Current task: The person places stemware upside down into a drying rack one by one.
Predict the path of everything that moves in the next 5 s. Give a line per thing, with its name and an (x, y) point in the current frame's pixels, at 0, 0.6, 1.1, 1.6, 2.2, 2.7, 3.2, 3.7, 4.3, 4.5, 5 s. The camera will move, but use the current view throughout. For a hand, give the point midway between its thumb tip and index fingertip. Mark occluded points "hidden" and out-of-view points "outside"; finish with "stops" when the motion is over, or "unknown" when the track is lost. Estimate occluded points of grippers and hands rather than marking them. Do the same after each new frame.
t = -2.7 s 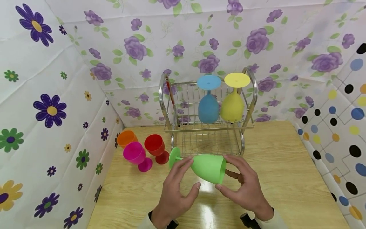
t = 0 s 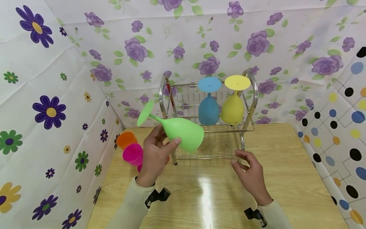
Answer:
green plastic goblet: (178, 131) (177, 111) (179, 103) (183, 105) (184, 109) stops
left hand: (173, 129) (172, 108) (174, 100) (178, 103) (181, 108) (181, 109) (174, 109) (143, 132) (132, 147) (127, 151) (127, 159)
right hand: (231, 155) (238, 147) stops

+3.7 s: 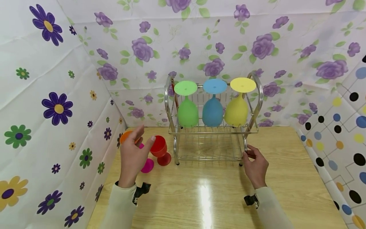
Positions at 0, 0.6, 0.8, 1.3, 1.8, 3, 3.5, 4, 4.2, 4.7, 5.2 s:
pink plastic goblet: (144, 159) (144, 159) (144, 159) (144, 159) (139, 156) (144, 162) (163, 167) (190, 175) (197, 179) (210, 185) (214, 185)
left hand: (148, 131) (136, 145) (131, 149) (130, 158) (136, 158) (141, 161) (158, 166) (182, 173) (192, 177) (205, 183) (209, 183)
right hand: (242, 147) (241, 147) (242, 147) (242, 149) (244, 153) (245, 160) (240, 164) (230, 171) (223, 178) (215, 183) (215, 183)

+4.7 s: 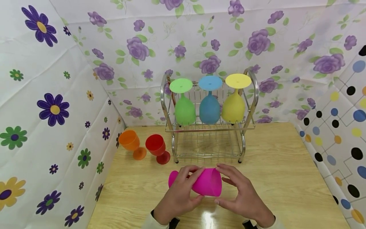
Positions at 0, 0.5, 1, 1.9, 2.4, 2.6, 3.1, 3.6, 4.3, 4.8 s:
pink plastic goblet: (204, 182) (208, 182) (207, 175) (207, 176) (208, 175) (209, 174) (209, 171) (211, 159) (216, 150) (220, 147)
left hand: (202, 181) (206, 181) (199, 176) (197, 173) (199, 170) (201, 170) (204, 165) (211, 156) (216, 147) (219, 143)
right hand: (212, 180) (212, 180) (217, 175) (220, 173) (221, 172) (223, 172) (235, 159) (241, 149) (241, 145) (240, 144)

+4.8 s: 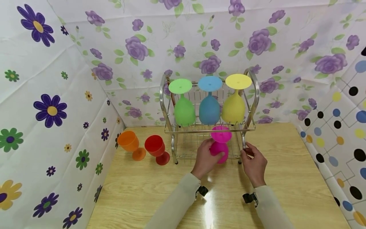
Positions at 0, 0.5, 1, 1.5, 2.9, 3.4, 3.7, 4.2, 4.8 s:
pink plastic goblet: (220, 148) (225, 142) (229, 143) stops
left hand: (219, 144) (224, 138) (227, 138) (228, 139) (182, 153) (164, 157) (157, 154) (153, 149) (155, 148)
right hand: (240, 145) (240, 145) (240, 145) (240, 145) (241, 147) (242, 152) (243, 156) (241, 162) (240, 164)

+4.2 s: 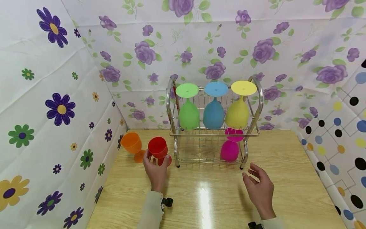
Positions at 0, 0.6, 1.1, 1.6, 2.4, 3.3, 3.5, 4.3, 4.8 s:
red plastic goblet: (158, 150) (158, 150) (159, 154) (175, 162) (199, 175) (213, 189) (214, 186) (214, 175) (210, 177)
left hand: (157, 151) (158, 150) (157, 154) (172, 161) (196, 173) (211, 187) (210, 184) (201, 176) (202, 173)
right hand: (243, 167) (243, 168) (244, 166) (238, 166) (227, 174) (215, 186) (217, 184) (227, 176) (224, 178)

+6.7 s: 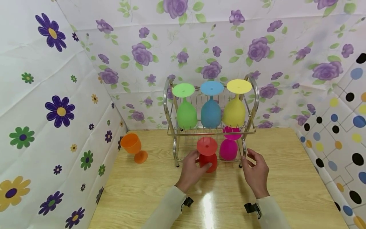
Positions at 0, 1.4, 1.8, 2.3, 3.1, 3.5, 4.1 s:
red plastic goblet: (208, 158) (211, 147) stops
left hand: (207, 155) (210, 143) (210, 142) (209, 143) (201, 149) (180, 151) (143, 154)

